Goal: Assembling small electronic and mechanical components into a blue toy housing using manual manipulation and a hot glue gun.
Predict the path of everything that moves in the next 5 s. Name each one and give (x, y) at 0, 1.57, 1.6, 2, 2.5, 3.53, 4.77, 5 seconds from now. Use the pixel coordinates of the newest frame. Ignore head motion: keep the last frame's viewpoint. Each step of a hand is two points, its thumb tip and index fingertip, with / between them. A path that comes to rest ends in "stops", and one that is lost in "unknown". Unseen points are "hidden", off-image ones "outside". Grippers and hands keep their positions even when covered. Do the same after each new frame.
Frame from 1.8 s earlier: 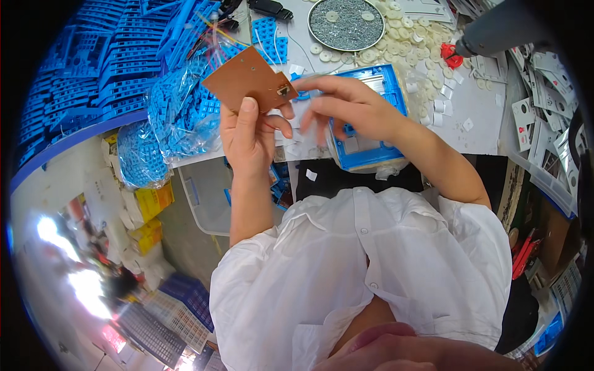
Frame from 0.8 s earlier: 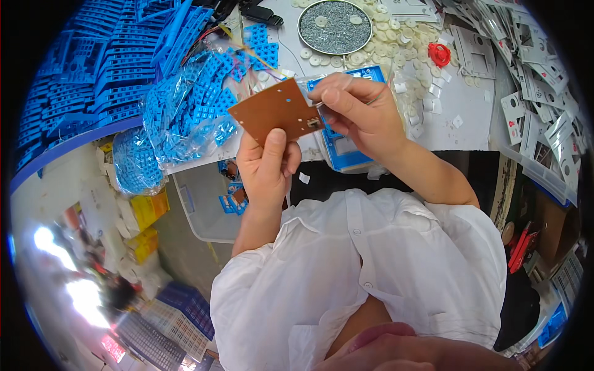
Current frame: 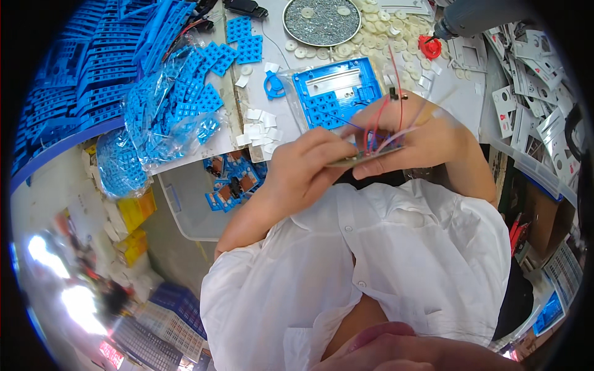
large brown circuit board with wires: (366, 156) (322, 112) (323, 112) (322, 110) (324, 107) stops
left hand: (341, 163)/(352, 145) (327, 175)/(336, 147) (327, 176)/(336, 147) (322, 178)/(319, 141) (333, 168)/(328, 131) (320, 152)/(336, 127) (320, 20)/(312, 20) (318, 8)/(308, 12)
right hand: (361, 172)/(348, 137) (327, 102)/(324, 93) (327, 102)/(324, 93) (325, 100)/(322, 87) (350, 99)/(345, 83) (375, 138)/(371, 126) unknown

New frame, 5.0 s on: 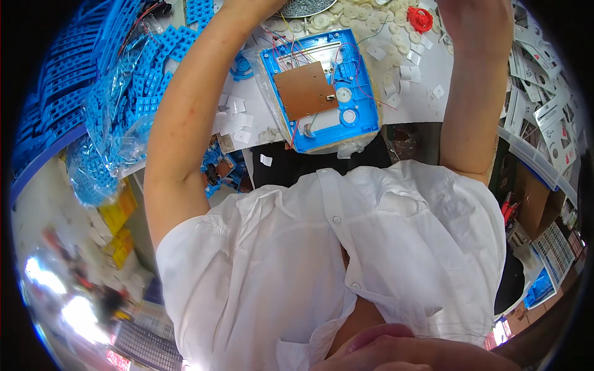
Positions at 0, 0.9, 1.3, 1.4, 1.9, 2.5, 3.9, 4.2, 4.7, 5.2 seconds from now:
gray electric screwdriver: hidden (511, 133) (506, 130) (500, 126) (431, 109) (423, 104) (444, 48) (466, 75) (435, 85) (392, 46)
left hand: outside (345, 124)/(334, 116) (338, 123)/(325, 117) (304, 111)/(285, 113) (303, 112)/(296, 106) (305, 112)/(300, 107) outside (312, 90)/(304, 86) (307, 106)/(295, 103) (310, 121)/(298, 107)

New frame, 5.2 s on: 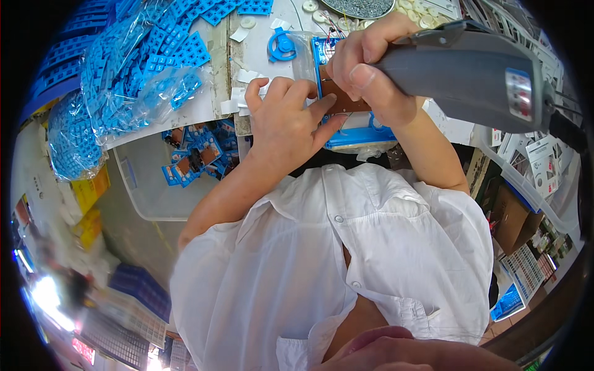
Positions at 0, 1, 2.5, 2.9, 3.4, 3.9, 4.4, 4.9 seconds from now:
gray electric screwdriver: (450, 74) (501, 52) hidden hidden hidden hidden hidden hidden
small brown circuit board: (341, 127) (341, 127) (386, 118) (386, 127) (387, 137) (388, 136) (370, 128) (347, 119)
left hand: (336, 120)/(328, 103) (314, 151)/(310, 139) (352, 123)/(367, 114) (359, 144)/(378, 134) (357, 144)/(380, 138) (353, 142)/(372, 131) (337, 141)/(337, 125) (342, 132)/(333, 126)
right hand: (351, 75)/(373, 59) (483, 34)/(515, 24) (388, 129)/(388, 116) (389, 147)/(390, 137) (391, 139)/(389, 133) (391, 136)/(397, 120) (374, 135)/(378, 128) (366, 131)/(369, 124)

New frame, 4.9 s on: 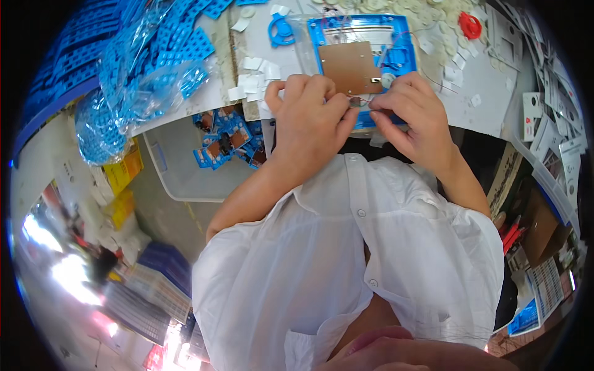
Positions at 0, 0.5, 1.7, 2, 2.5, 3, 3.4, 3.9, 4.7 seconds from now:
small brown circuit board: (356, 101) (365, 102) (351, 112) (350, 113) (351, 112) (351, 114) (356, 112) (367, 113) (362, 115)
left hand: (353, 116)/(342, 109) (355, 108)/(348, 107) (344, 115)/(346, 112) (342, 113)/(345, 114) (343, 115)/(345, 115) (344, 116)/(346, 115) (352, 114)/(349, 113) (362, 115)/(365, 114) (365, 124)/(361, 94)

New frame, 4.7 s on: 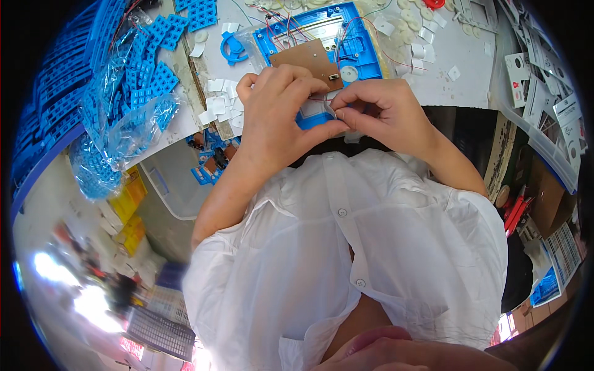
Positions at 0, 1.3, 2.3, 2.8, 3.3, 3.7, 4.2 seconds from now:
small brown circuit board: (333, 113) (312, 113) (315, 108) (322, 108) (325, 111) (322, 110) (316, 112)
left hand: (334, 123)/(322, 94) (300, 123)/(301, 119) (297, 119)/(298, 116) (300, 118)/(312, 108) (309, 118)/(307, 107) (317, 122)/(307, 117) (307, 117)/(306, 116)
right hand: (344, 112)/(337, 108) (327, 117)/(326, 108) (342, 111)/(330, 106) (340, 102)/(326, 95) (331, 101)/(320, 97) (332, 109)/(319, 94) (326, 110)/(325, 100)

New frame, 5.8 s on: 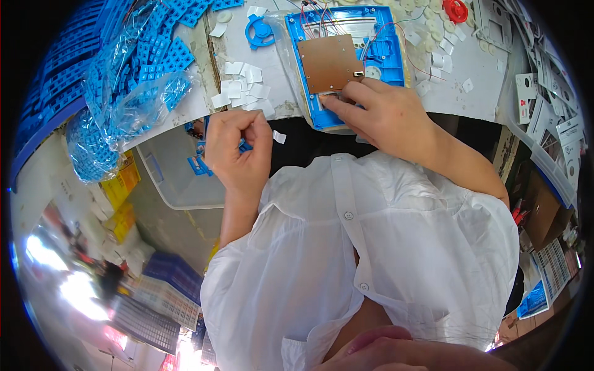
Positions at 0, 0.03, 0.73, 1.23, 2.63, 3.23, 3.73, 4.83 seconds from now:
blue toy housing: (346, 67) (346, 67) (346, 67) (346, 67) (345, 65) (345, 65) (348, 65) (359, 61)
left hand: (256, 116)/(257, 118) (258, 116)/(259, 118) (274, 118)/(272, 117) (276, 120)/(275, 120) (333, 138)/(335, 136) (278, 141)/(275, 139) (217, 167)/(214, 168) outside
right hand: (351, 119)/(333, 103) (350, 120)/(332, 102) (346, 134)/(330, 97) (349, 133)/(338, 97) (347, 135)/(340, 93) (348, 133)/(330, 95) (361, 129)/(331, 101) unknown

